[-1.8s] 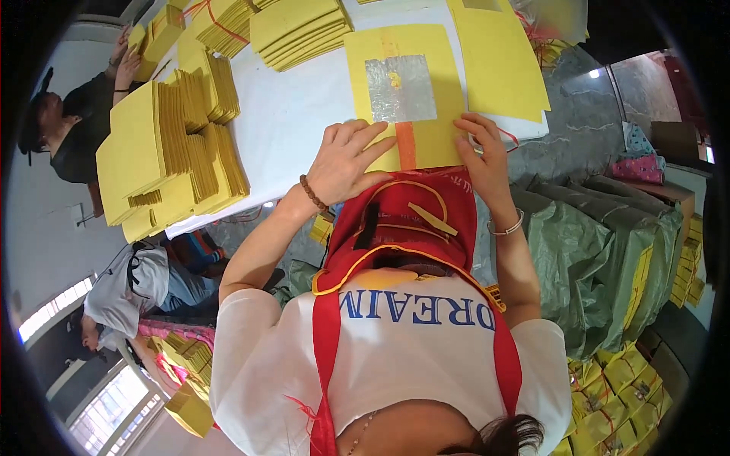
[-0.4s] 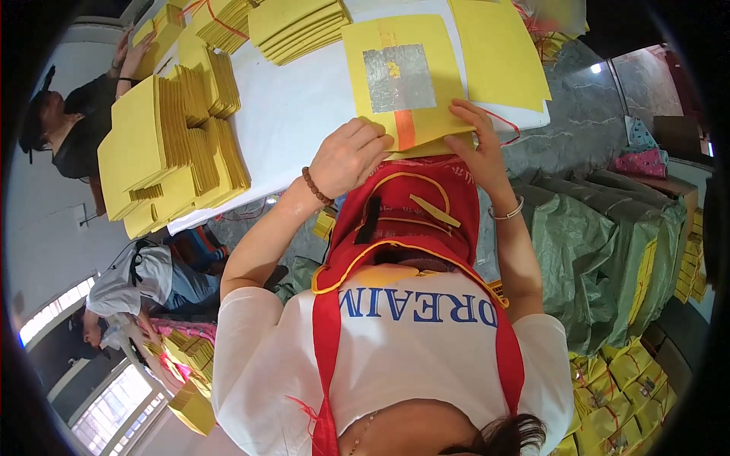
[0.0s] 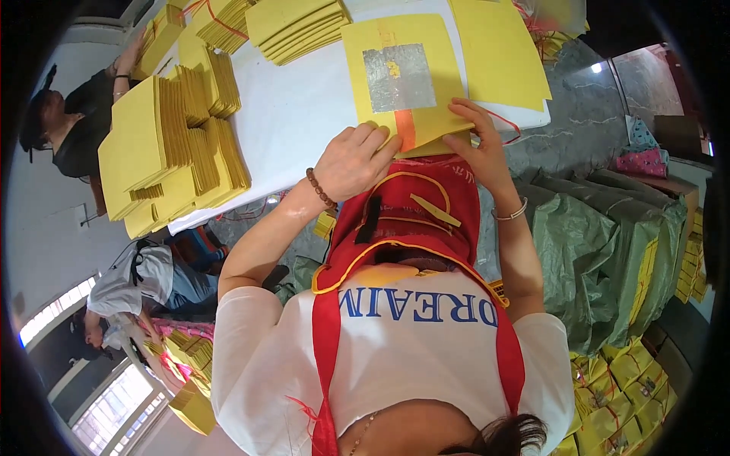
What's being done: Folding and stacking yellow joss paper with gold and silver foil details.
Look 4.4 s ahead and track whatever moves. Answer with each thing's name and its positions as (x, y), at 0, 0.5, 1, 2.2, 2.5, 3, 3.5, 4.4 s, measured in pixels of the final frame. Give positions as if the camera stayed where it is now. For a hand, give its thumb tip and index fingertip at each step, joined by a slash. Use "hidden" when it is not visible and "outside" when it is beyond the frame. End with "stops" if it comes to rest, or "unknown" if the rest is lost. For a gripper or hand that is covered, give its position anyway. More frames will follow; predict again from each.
yellow joss paper sheets with silver foil: (403, 82) (403, 79) (403, 78) (403, 75) (406, 76) (408, 88) (408, 121) (410, 78)
left hand: (385, 158)/(396, 140) (380, 138)/(379, 134) (380, 136)/(378, 134) (382, 143)/(386, 102) (373, 128)/(370, 81) (371, 130)/(379, 110) (377, 153)/(384, 134) (289, 57)/(302, 18)
right hand: (445, 141)/(450, 107) (448, 145)/(451, 105) (450, 139)/(452, 104) (448, 120)/(456, 83) (449, 118)/(462, 78) (452, 125)/(466, 83) (450, 154)/(453, 124) (484, 138)/(482, 113)

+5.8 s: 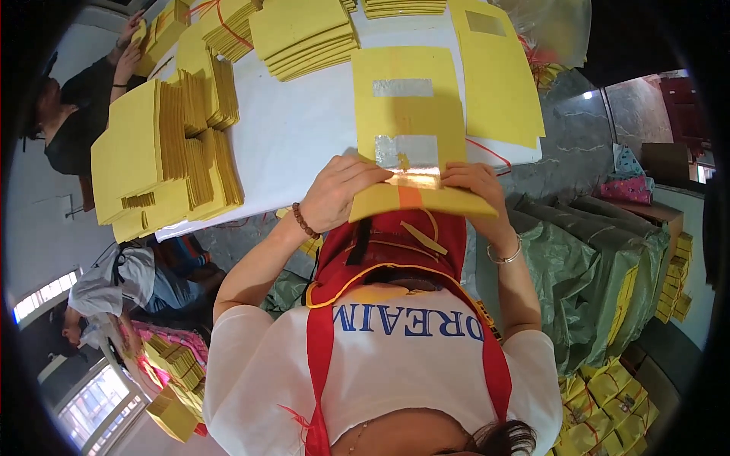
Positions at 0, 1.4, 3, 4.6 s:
yellow joss paper sheets with silver foil: (411, 160) (417, 136) outside (304, 19)
left hand: (377, 196)/(388, 174) (404, 152)/(412, 120) (283, 33)/(296, 1) (316, 47)/(325, 29)
right hand: (451, 191)/(450, 180) (443, 152)/(449, 131) (495, 156)/(486, 141) (465, 160)/(463, 149)

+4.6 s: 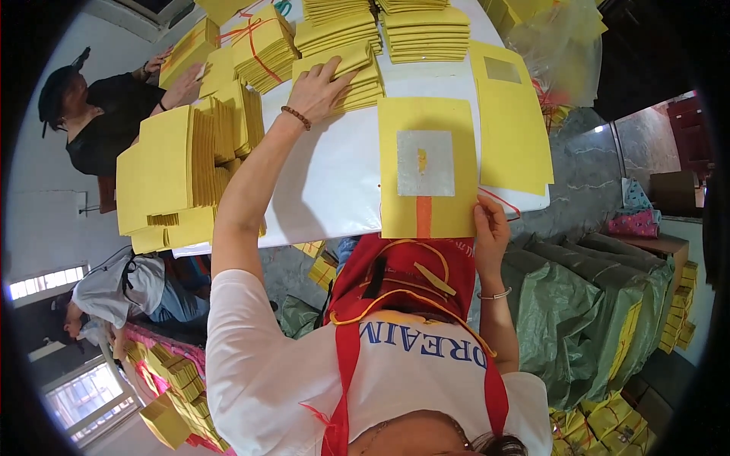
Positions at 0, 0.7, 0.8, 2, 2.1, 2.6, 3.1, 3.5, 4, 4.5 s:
left hand: (344, 89)/(354, 72) (350, 89)/(348, 58) (350, 89)/(349, 59) (348, 93)/(352, 64) (351, 95)/(355, 64) (346, 98)/(357, 60) (353, 94)/(358, 59) (406, 235)/(421, 208) (410, 224)/(408, 217) (406, 220)/(406, 215)

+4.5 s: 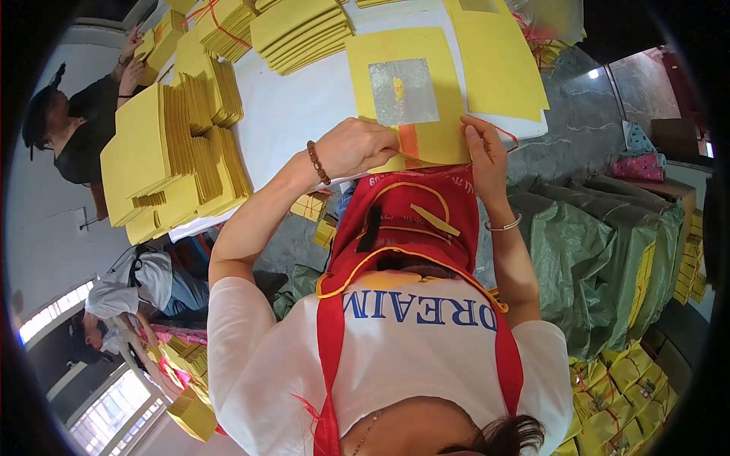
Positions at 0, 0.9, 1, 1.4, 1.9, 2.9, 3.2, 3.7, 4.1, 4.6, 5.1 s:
yellow joss paper sheets with silver foil: (406, 96) (405, 92) (405, 92) (404, 90) (404, 88) (413, 107) stops
left hand: (391, 154)/(391, 149) (379, 129)/(382, 134) (379, 129)/(382, 134) (381, 143)/(388, 126) (367, 127)/(381, 111) (371, 106)/(369, 117) (372, 105)/(370, 116) (373, 100)/(367, 109) (421, 113)/(416, 83) (424, 136)/(426, 93) (419, 145)/(427, 105)
right hand: (469, 131)/(464, 120) (449, 140)/(454, 109) (450, 140)/(454, 110) (452, 138)/(454, 115) (456, 120)/(461, 99) (449, 122)/(458, 97) (445, 114)/(452, 93) (443, 113)/(450, 93) (443, 112)/(451, 93) (442, 120)/(456, 93) (429, 155)/(437, 120)

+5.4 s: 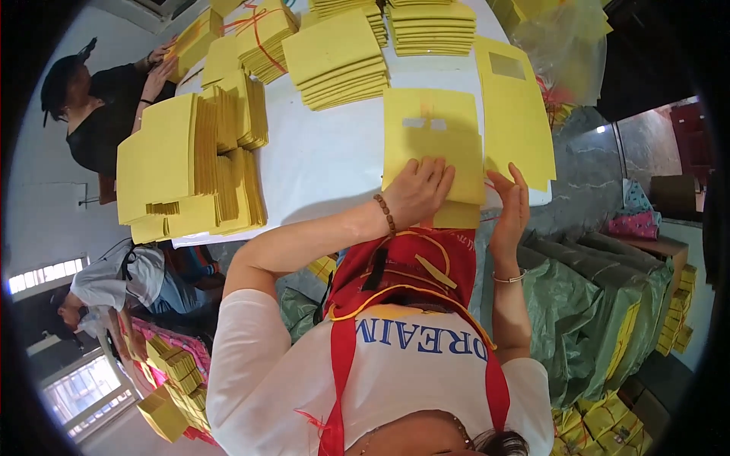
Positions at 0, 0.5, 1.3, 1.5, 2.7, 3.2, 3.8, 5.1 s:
yellow joss paper sheets with silver foil: (433, 165) (333, 34) (338, 60) (343, 58) hidden hidden hidden hidden
stack of folded yellow joss paper: (336, 64) (336, 64) (339, 72) (346, 69) (342, 65) (354, 74) (342, 47) (300, 71)
left hand: (434, 189)/(447, 163) (322, 52)/(333, 30) (328, 83)/(286, 76) (319, 68)/(305, 87) (327, 96)/(307, 63) (348, 121)/(314, 67) (302, 82)/(264, 54) (305, 83)/(292, 70)
right hand: (514, 185)/(505, 163) (505, 156)/(498, 143) (355, 62)/(377, 49) (358, 56)/(380, 44) (376, 81)/(382, 30) (386, 97)/(384, 38) (378, 60)/(376, 40) (352, 62)/(364, 34)

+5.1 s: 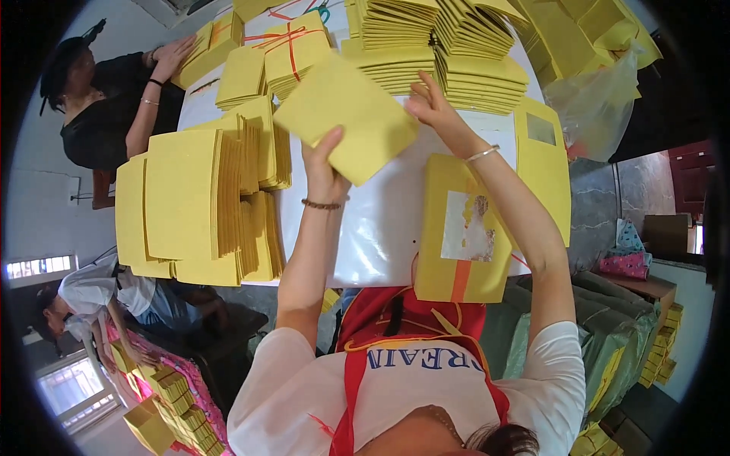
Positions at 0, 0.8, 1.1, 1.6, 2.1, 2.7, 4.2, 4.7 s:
stack of unfolded foil joss paper: (465, 228) (465, 228) (465, 228) (465, 228) (465, 228) (465, 228) (469, 229) (450, 234)
stack of folded yellow joss paper: (346, 117) (381, 107) (387, 108) (393, 109) stops
left hand: (349, 133)/(332, 110) (372, 109)/(382, 105) (361, 121)/(376, 121) (364, 126)/(366, 139) (370, 125)/(363, 143) (368, 127)/(374, 134) (429, 224)/(417, 197) (412, 236)/(404, 208)
right hand: (402, 115)/(412, 78) (403, 99)/(422, 85) (415, 101)/(420, 89) (422, 100)/(418, 94) (424, 98)/(419, 97) (433, 87)/(419, 93) (498, 229)/(503, 208) (475, 232)/(489, 205)

